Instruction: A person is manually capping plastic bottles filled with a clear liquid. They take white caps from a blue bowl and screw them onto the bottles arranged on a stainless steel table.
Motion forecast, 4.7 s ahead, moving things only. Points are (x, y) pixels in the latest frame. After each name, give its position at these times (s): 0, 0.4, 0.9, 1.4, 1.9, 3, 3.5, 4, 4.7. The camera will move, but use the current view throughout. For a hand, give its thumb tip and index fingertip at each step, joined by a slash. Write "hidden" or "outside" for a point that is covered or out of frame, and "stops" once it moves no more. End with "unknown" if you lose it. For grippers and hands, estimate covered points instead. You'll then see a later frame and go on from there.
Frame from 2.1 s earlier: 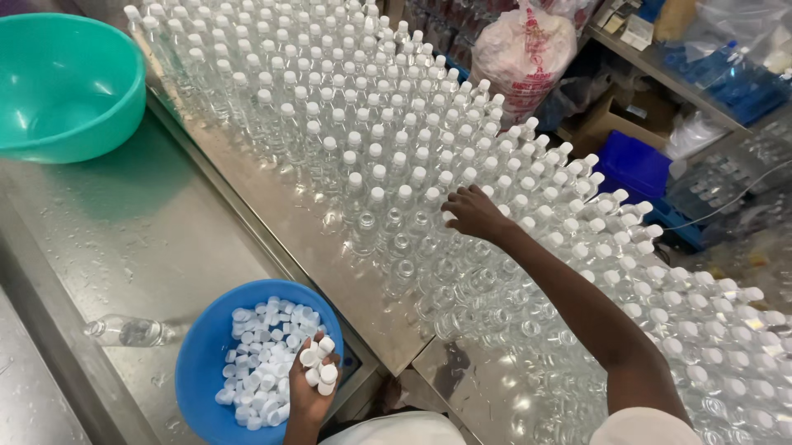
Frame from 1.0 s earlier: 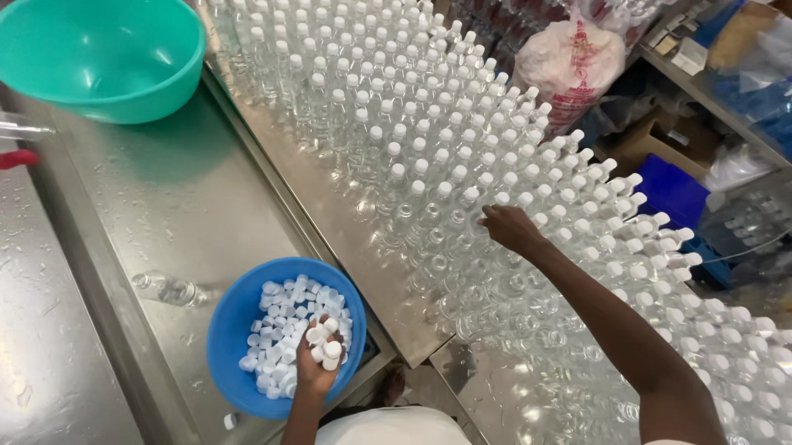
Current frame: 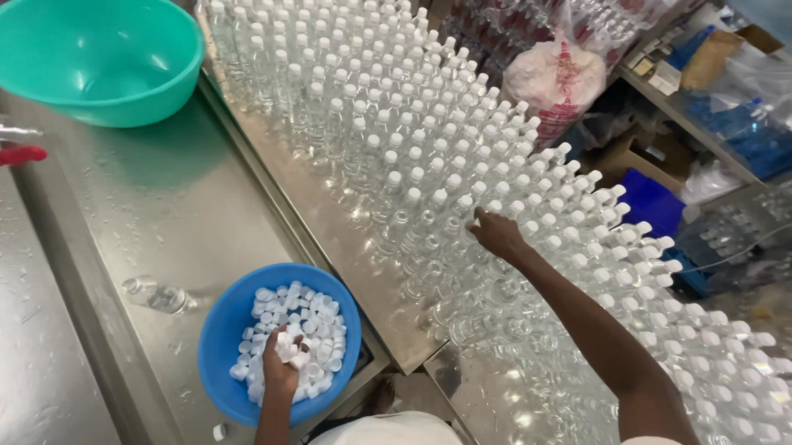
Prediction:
clear bottle with white cap: (469, 235) (483, 233) (442, 306) (406, 346) (409, 290) (423, 326) (453, 321) (466, 354) (519, 211)
left hand: (276, 328)/(283, 326) (456, 300)/(410, 247) (464, 325)/(455, 280) (391, 348)/(436, 373) (445, 312)/(436, 272) (416, 351)/(452, 340) (459, 353)/(477, 292) (492, 378)/(491, 344) (515, 237)/(486, 163)
right hand: (467, 225)/(476, 221) (492, 225)/(509, 221) (462, 275)/(467, 291) (433, 334)/(433, 325) (424, 251)/(462, 266) (467, 327)/(446, 299) (492, 297)/(449, 305) (490, 335)/(476, 349) (532, 211)/(533, 189)

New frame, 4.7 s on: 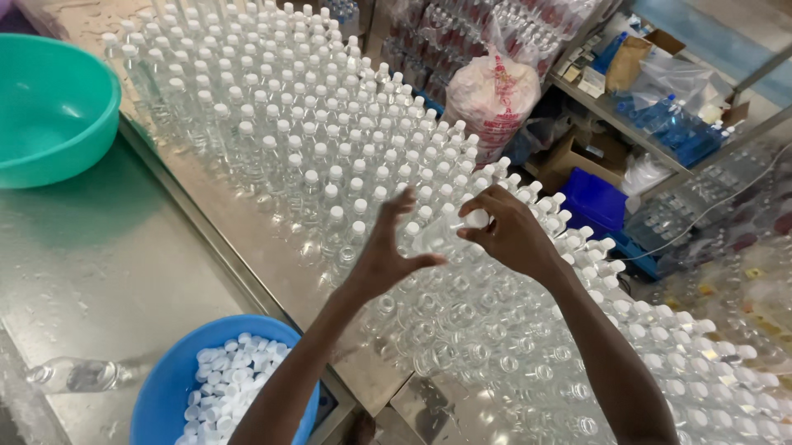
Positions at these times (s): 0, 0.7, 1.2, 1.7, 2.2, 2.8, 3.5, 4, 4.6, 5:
clear bottle with white cap: (455, 234) (423, 258) (429, 261) (430, 260) (424, 265) stops
handful of white caps: hidden hidden hidden hidden (249, 360) (242, 411) (250, 404) (251, 407) (258, 397) (277, 383)
white bottle cap: hidden hidden hidden hidden hidden (257, 382) (407, 250) (403, 249) stops
left hand: (448, 265)/(413, 193) (209, 431)/(189, 417) (203, 391)/(188, 384) (255, 357)/(199, 366) (262, 360)/(257, 351) (241, 390)/(241, 389) (239, 384)/(255, 376) (240, 386)/(252, 380) (250, 378)/(259, 372) (269, 366)/(279, 361)
right hand: (464, 235)/(463, 213) (419, 260)/(417, 250) (426, 252)/(430, 253) (428, 251)/(429, 251) (426, 261)/(430, 246) (248, 387)/(248, 366) (396, 257)/(401, 244) (396, 250)/(394, 250) stops

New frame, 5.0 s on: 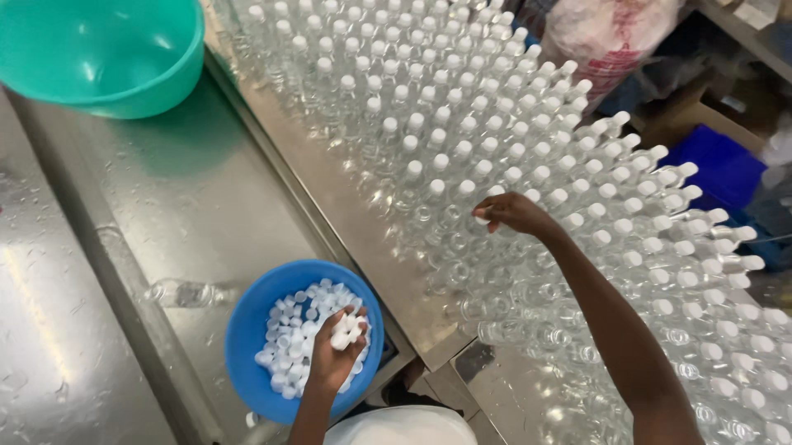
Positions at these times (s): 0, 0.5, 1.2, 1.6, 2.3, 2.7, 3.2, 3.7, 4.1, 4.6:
handful of white caps: (348, 330) (363, 333) (351, 345) (349, 343) (357, 334) (357, 343) (352, 351) (347, 349) (345, 342) (373, 329)
white bottle cap: hidden (375, 322) (456, 202) (453, 204) (453, 211) (446, 203) stops
white bottle cap: hidden hidden hidden hidden hidden (374, 322) (424, 206) stops
left hand: (341, 314)/(350, 310) (363, 313)/(364, 312) (348, 327)/(351, 326) (346, 324)/(350, 324) (356, 317)/(363, 309) (355, 320)/(365, 313) (353, 331)/(367, 318) (347, 330)/(360, 316) (346, 323)/(357, 310) (373, 299)/(388, 298)
right hand: (477, 213)/(475, 216) (376, 331)/(363, 315) (441, 215)/(452, 199) (447, 206)/(448, 206) (445, 209)/(448, 212) (376, 331)/(362, 318) (418, 208)/(417, 203) (417, 207)/(411, 209) (414, 209)/(413, 209) (392, 304)/(382, 279)

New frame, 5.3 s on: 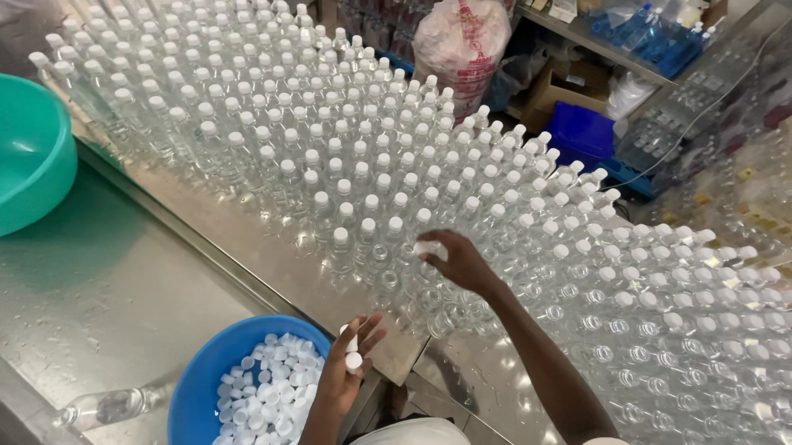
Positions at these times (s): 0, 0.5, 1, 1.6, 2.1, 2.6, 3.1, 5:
handful of white caps: (351, 349) (337, 355) (325, 360) (378, 368) (335, 362) (337, 353) (339, 344) (336, 367)
white bottle cap: (423, 247) (433, 233) stops
white bottle cap: hidden hidden hidden (392, 338) (445, 211) (441, 211) (443, 207) (450, 204)
right hand: (421, 260)/(416, 244) (427, 237)/(430, 231) (426, 235)/(425, 235) (406, 337)/(390, 325) (441, 218)/(443, 205) (437, 209)/(437, 209) (441, 206)/(439, 205) (368, 248)/(367, 248)

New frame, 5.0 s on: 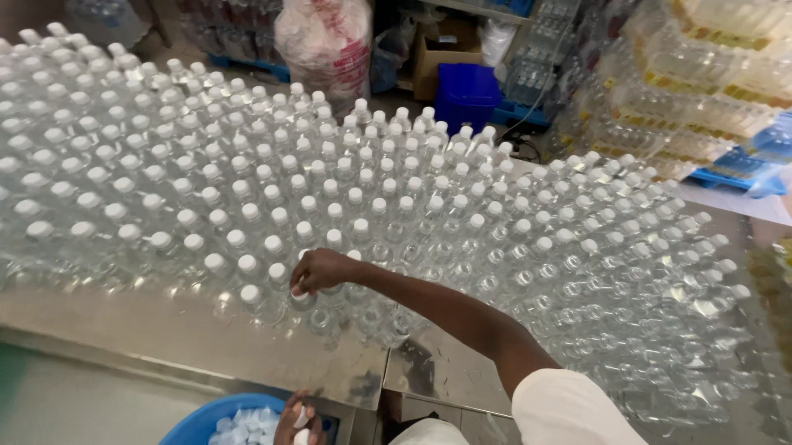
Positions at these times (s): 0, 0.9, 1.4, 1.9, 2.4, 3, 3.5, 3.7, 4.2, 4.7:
handful of white caps: (302, 428) (341, 421) (314, 429) (322, 412) (340, 383) hidden hidden hidden hidden hidden
white bottle cap: hidden (338, 359) (384, 239) stops
white bottle cap: hidden hidden hidden (323, 397) (339, 366) (334, 266) (328, 265) stops
white bottle cap: hidden hidden hidden (322, 424) (340, 395) (318, 410) outside (298, 438) (321, 372) (319, 306)
left hand: (300, 409)/(305, 385) (315, 386)/(317, 351) (311, 409)/(310, 398) (309, 388)/(325, 379) (318, 363)/(337, 356) (308, 380)/(314, 372) (278, 421)/(284, 410) (286, 415)/(290, 404) (311, 366)/(317, 337) (255, 429)/(258, 395)
right hand: (292, 292)/(293, 291) (338, 370)/(328, 361) (378, 254)/(376, 235) (377, 239)/(379, 241) (364, 258)/(359, 253) (331, 272)/(330, 260) (325, 269)/(325, 269) (329, 271)/(325, 269) (333, 371)/(310, 350) (314, 320)/(306, 303)

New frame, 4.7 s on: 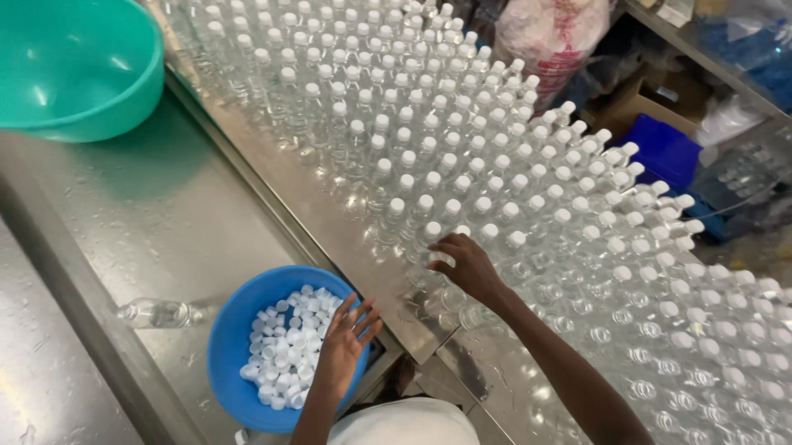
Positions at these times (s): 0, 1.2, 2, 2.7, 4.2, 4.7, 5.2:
handful of white caps: hidden (302, 336) (288, 353) (309, 346) (373, 328) (369, 328) (408, 339)
white bottle cap: hidden hidden hidden (321, 340) (551, 220) (546, 224) (544, 227)
left hand: (349, 316)/(355, 294) (317, 344)/(307, 326) (281, 333)/(277, 346) (304, 329)/(313, 327) (367, 311)/(371, 307) (368, 311)/(374, 307) (405, 317)/(416, 318)
right hand: (427, 266)/(428, 249) (431, 256)/(429, 251) (296, 339)/(291, 321) (321, 347)/(327, 340) (540, 221)/(535, 225) (538, 224)/(534, 227) (426, 324)/(418, 300)

